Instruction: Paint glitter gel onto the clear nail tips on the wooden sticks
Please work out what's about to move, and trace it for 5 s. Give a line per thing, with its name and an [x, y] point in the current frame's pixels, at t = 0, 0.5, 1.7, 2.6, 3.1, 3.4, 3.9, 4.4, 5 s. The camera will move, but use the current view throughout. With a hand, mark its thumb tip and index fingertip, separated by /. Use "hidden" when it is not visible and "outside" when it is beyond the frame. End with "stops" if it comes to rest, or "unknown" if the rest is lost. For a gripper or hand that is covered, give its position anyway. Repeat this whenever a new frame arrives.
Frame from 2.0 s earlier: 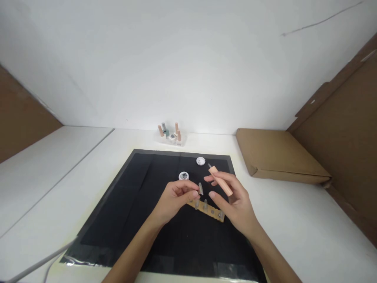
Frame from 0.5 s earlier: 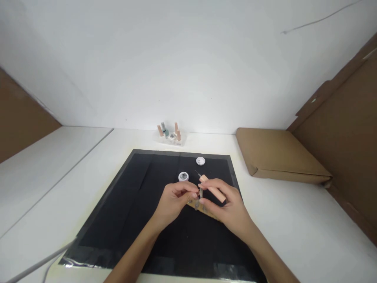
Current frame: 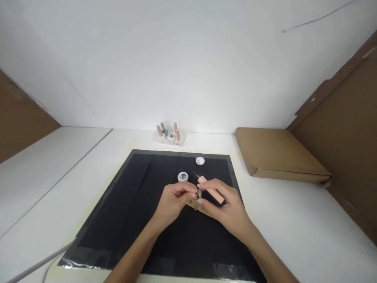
peach-handled gel brush: [210, 189] [224, 183] [221, 189] [222, 190] [216, 193] [217, 193] [218, 194] [219, 195] [222, 193]
clear nail tip on metal stand: [199, 193] [198, 191] [202, 191] [197, 188] stops
left hand: [201, 193]/[198, 196] [198, 189]/[199, 191] [199, 192]/[198, 189] [198, 188]/[201, 191] stops
right hand: [202, 197]/[199, 191] [217, 185]/[214, 176] [216, 189]/[215, 196] [218, 192]/[215, 193] [212, 193]/[208, 189] [214, 193]/[206, 190] [215, 194]/[210, 191] [215, 195]/[211, 192] [217, 194]/[213, 191]

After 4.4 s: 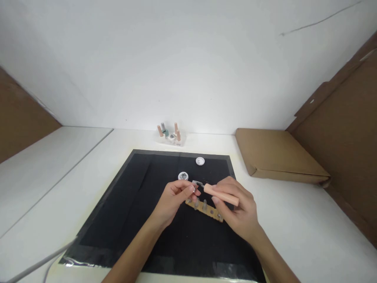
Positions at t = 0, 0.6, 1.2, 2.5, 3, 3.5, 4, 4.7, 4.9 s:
peach-handled gel brush: [219, 194] [222, 192] [221, 193] [229, 193] [229, 192] [229, 190] [228, 188] [228, 190] [227, 193]
clear nail tip on metal stand: [196, 186] [196, 186] [196, 187] [199, 194] [201, 198] stops
left hand: [197, 187]/[197, 192] [197, 187]/[198, 192] [197, 188]/[198, 193] [199, 193]/[201, 195] [202, 197]/[202, 198] stops
right hand: [215, 194]/[211, 191] [217, 193]/[213, 189] [216, 194]/[213, 192] [224, 192]/[220, 196] [225, 192]/[221, 197] [225, 190]/[220, 196] [224, 187]/[219, 190] [223, 190]/[218, 193] [223, 193]/[219, 198]

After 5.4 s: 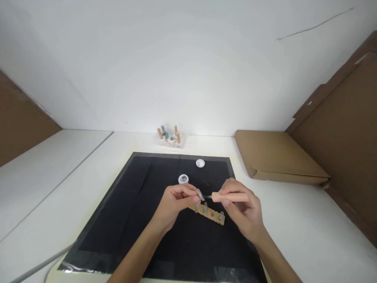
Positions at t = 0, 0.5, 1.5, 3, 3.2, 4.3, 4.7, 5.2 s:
peach-handled gel brush: [227, 197] [225, 198] [221, 199] [228, 201] [231, 201] [226, 202] [228, 205] [230, 203]
clear nail tip on metal stand: [200, 195] [200, 195] [200, 195] [200, 204] [199, 206] [202, 208] stops
left hand: [201, 198]/[197, 198] [200, 199]/[196, 198] [201, 198]/[196, 197] [202, 205]/[196, 200] [202, 204]/[197, 201] [203, 207]/[199, 206] [202, 207]/[199, 208] [203, 207]/[200, 211]
right hand: [221, 198]/[219, 201] [218, 197]/[217, 197] [217, 201]/[215, 201] [223, 199]/[220, 209] [226, 202]/[222, 209] [220, 201]/[220, 207] [224, 206]/[220, 213] [227, 204]/[222, 211]

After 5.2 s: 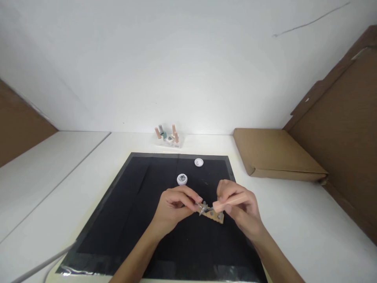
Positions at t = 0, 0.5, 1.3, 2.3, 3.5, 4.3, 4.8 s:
peach-handled gel brush: [227, 203] [226, 202] [229, 187] [219, 196] [226, 198] [217, 197] [215, 201]
clear nail tip on metal stand: [201, 208] [201, 209] [196, 191] stops
left hand: [200, 207]/[198, 211] [201, 208]/[198, 213] [197, 192]/[197, 193] [200, 203]/[193, 200] [199, 203]/[192, 201] [198, 193]/[196, 197] [200, 195]/[197, 201]
right hand: [224, 203]/[219, 210] [221, 201]/[220, 210] [225, 188]/[221, 186] [214, 196]/[209, 196] [218, 195]/[215, 205] [211, 199]/[206, 195] [212, 201]/[204, 200]

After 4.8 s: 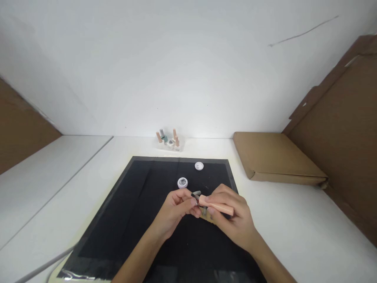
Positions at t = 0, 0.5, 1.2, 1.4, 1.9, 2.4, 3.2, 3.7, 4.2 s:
peach-handled gel brush: [214, 205] [217, 207] [216, 204] [221, 205] [219, 204] [225, 205] [226, 201] [224, 200] [223, 194]
right hand: [211, 205]/[204, 204] [212, 206]/[204, 206] [212, 205]/[207, 205] [214, 203]/[210, 205] [215, 203]/[210, 206] [217, 202]/[215, 206] [219, 198]/[215, 201] [219, 197]/[214, 201] [220, 198]/[214, 192]

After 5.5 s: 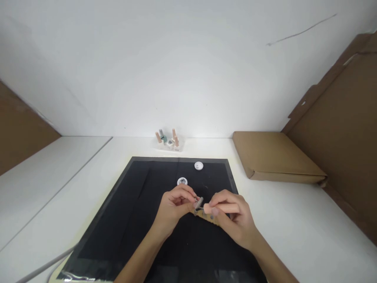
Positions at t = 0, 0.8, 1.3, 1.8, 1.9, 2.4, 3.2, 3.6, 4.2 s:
peach-handled gel brush: [219, 208] [222, 209] [225, 199] [221, 207] [223, 204] [221, 209] [223, 201] [217, 201] [216, 202]
left hand: [201, 204]/[196, 204] [200, 205]/[195, 204] [200, 209]/[195, 211] [202, 208]/[195, 210] [201, 209]/[196, 212] [201, 207]/[196, 211] [198, 203]/[192, 201] [199, 203]/[194, 202] [200, 205]/[194, 204]
right hand: [211, 205]/[210, 212] [214, 205]/[214, 213] [218, 194]/[212, 202] [213, 202]/[212, 214] [215, 199]/[211, 210] [213, 204]/[213, 216] [216, 195]/[211, 205] [210, 197]/[208, 202] [209, 201]/[208, 204]

